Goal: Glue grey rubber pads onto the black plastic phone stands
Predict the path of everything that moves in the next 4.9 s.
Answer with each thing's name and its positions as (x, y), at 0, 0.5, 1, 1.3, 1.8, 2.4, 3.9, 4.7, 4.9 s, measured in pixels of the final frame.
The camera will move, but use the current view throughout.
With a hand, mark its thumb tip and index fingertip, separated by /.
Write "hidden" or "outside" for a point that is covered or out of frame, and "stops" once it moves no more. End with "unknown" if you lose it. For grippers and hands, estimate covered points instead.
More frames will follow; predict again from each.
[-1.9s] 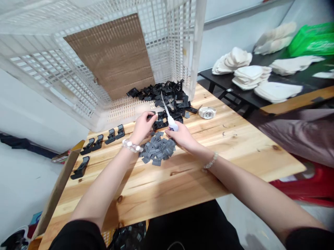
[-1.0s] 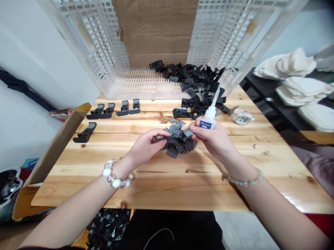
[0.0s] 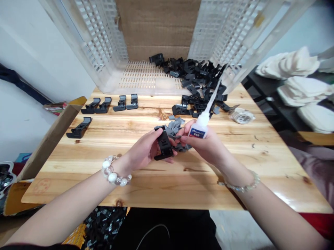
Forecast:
white glue bottle with blue label: (200, 127) (193, 131) (195, 133) (198, 132) (194, 132) (188, 135) (214, 111) (225, 115) (225, 115)
grey rubber pad: (177, 138) (175, 141) (178, 144) (178, 144) (173, 142) (170, 145) hidden hidden hidden
left hand: (165, 128)/(174, 141) (176, 142)/(174, 143) (178, 148)/(174, 142) (177, 149)/(174, 142) (179, 153)/(176, 138) (178, 151)/(177, 137) (172, 136)/(170, 140) (174, 138)/(170, 141) (175, 139)/(171, 143)
right hand: (180, 139)/(187, 133) (176, 144)/(182, 136) (177, 145)/(183, 136) (178, 144)/(185, 135) (174, 142)/(182, 135) (172, 144)/(180, 140) (211, 108)/(217, 112) (219, 110)/(226, 111) (217, 112)/(225, 112)

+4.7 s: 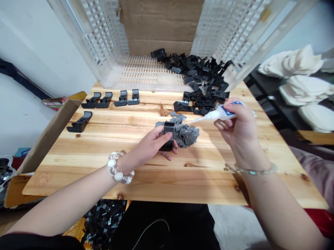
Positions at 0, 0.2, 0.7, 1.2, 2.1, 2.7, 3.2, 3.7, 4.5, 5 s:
white glue bottle with blue label: (228, 110) (228, 111) (227, 111) (227, 111) (226, 112) (227, 111) (227, 111) (229, 111) (234, 112) (235, 113)

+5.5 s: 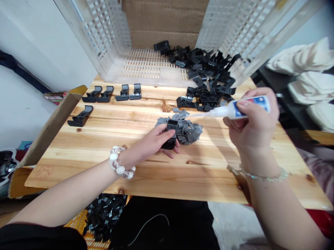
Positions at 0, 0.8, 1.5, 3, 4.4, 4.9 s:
white glue bottle with blue label: (247, 108) (201, 123) (197, 124) (195, 126) (194, 125) (199, 127)
black plastic phone stand: (170, 135) (174, 134) (176, 136) (175, 140) (177, 140) (173, 143)
left hand: (176, 131)/(175, 134) (176, 136)/(180, 131) (177, 137)/(181, 136) (177, 140)/(183, 140) (178, 140)/(183, 140) (178, 136)/(180, 140)
right hand: (235, 102)/(249, 100) (189, 124)/(190, 121) (181, 130)/(185, 128) (181, 129)/(185, 129) (180, 131)/(186, 128) (182, 128)/(189, 129)

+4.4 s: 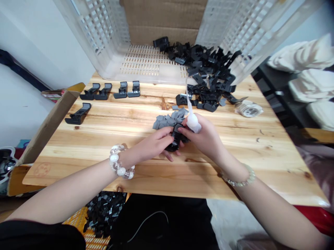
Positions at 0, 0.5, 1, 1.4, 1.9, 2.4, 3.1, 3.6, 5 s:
white glue bottle with blue label: (193, 123) (198, 124) (196, 124) (207, 117) (217, 111) (223, 104) (193, 111) (192, 107) (195, 118)
black plastic phone stand: (175, 138) (172, 140) (170, 142) (105, 107) (99, 112) (94, 116) stops
black plastic phone stand: (183, 100) (183, 100) (183, 100) (183, 100) (183, 100) (188, 99) (165, 137) (167, 140) (161, 120)
left hand: (177, 138)/(182, 138) (177, 133)/(179, 138) (180, 133)/(181, 139) (113, 99)/(109, 92) (115, 107)/(114, 101) (186, 104)/(184, 98) (153, 133)/(161, 130) (161, 141)/(159, 139) (175, 128)/(173, 131)
right hand: (179, 129)/(185, 126) (180, 126)/(188, 127) (180, 126)/(186, 128) (189, 118)/(195, 120) (201, 112)/(205, 113) (208, 104)/(214, 106) (189, 117)/(186, 110) (186, 114)/(187, 108) (180, 126)/(184, 118)

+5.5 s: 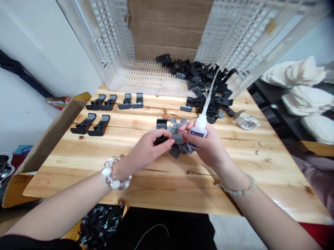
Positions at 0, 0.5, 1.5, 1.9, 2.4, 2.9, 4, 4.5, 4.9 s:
white glue bottle with blue label: (198, 131) (189, 138) (191, 136) (188, 136) (189, 135) (193, 135) (188, 136) (200, 125) (219, 111)
black plastic phone stand: (162, 131) (161, 132) (171, 145) (169, 149) (170, 147) (169, 139) (170, 137) (166, 135) (168, 139)
left hand: (175, 141)/(172, 144) (172, 141)/(174, 142) (175, 150)/(176, 145) (173, 148)/(174, 153) (172, 145)/(177, 150) (171, 137)/(179, 138) (174, 136)/(180, 129) (170, 133)/(175, 126) (173, 136)/(175, 136)
right hand: (182, 135)/(188, 128) (181, 136)/(180, 138) (176, 139)/(179, 136) (175, 141)/(178, 139) (178, 139)/(180, 137) (179, 138)/(182, 134) (173, 137)/(180, 133) (193, 121)/(198, 120) (214, 108)/(219, 115)

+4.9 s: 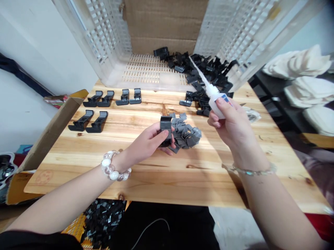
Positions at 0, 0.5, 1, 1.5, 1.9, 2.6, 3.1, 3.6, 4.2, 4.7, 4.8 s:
white glue bottle with blue label: (219, 103) (220, 99) (228, 99) (241, 105) (239, 108) (239, 108) stops
black plastic phone stand: (165, 132) (166, 133) (168, 143) (167, 143) (169, 146) stops
left hand: (171, 131)/(174, 130) (172, 131)/(174, 132) (175, 141)/(176, 145) (173, 140)/(175, 147) (175, 143)/(174, 149) stops
right hand: (214, 99)/(219, 107) (220, 97)/(224, 106) (223, 97)/(230, 109) (232, 102)/(229, 100) (229, 106)/(225, 101) (228, 106)/(228, 105) (226, 106)/(227, 106) (226, 105)/(227, 106) (226, 105)/(227, 106) (224, 107)/(227, 107) (224, 108)/(228, 107)

